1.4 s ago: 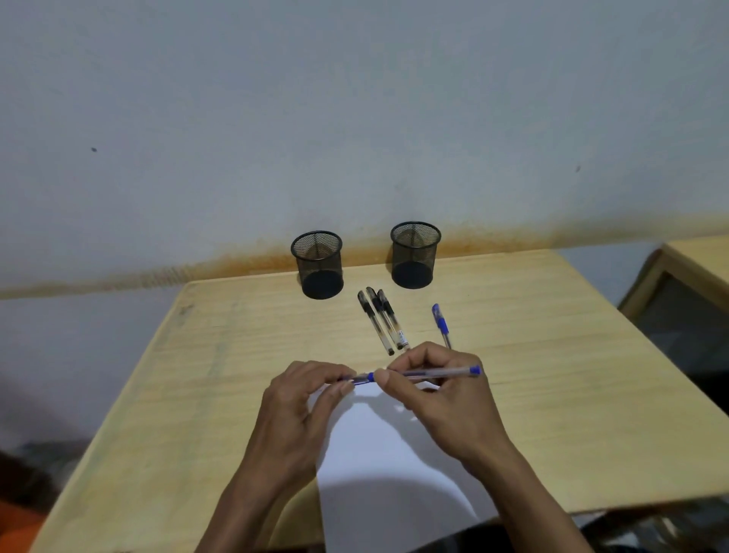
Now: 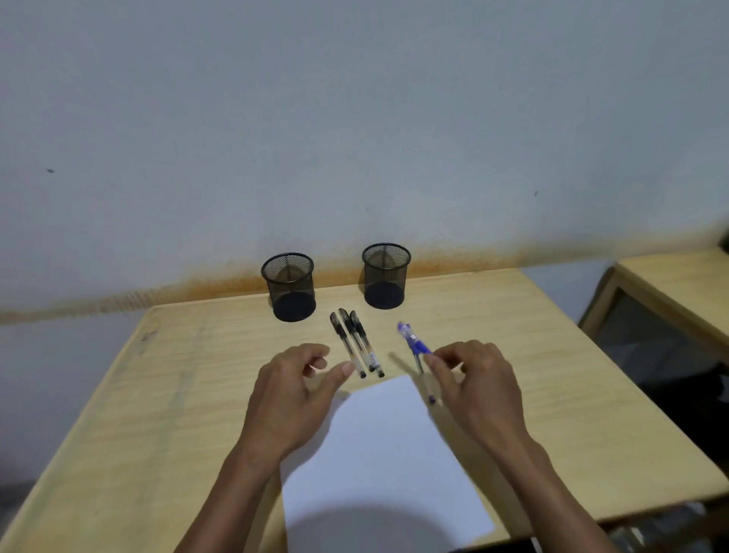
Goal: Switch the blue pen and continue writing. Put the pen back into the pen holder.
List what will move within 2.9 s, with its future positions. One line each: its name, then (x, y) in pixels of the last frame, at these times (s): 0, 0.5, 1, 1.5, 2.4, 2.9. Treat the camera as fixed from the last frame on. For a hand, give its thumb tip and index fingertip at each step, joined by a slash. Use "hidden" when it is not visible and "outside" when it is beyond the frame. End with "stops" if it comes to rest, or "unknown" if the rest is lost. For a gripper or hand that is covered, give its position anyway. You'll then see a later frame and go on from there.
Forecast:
blue pen: (419, 347) (418, 361) (404, 341) (414, 274) (392, 216) (364, 250)
blue pen: (419, 366) (419, 366) (413, 335) (426, 276) (395, 223) (385, 254)
bunch of black pens: (357, 342) (358, 337) (337, 337) (324, 282) (262, 233) (269, 270)
left hand: (350, 362)/(332, 350) (372, 323)/(337, 344) (345, 335)/(337, 327) (339, 271)/(344, 283) (269, 216)/(284, 214) (289, 254)/(276, 247)
right hand: (431, 356)/(434, 368) (420, 334)/(442, 364) (422, 351)/(426, 347) (405, 277)/(411, 293) (384, 211)/(376, 228) (362, 247)/(383, 231)

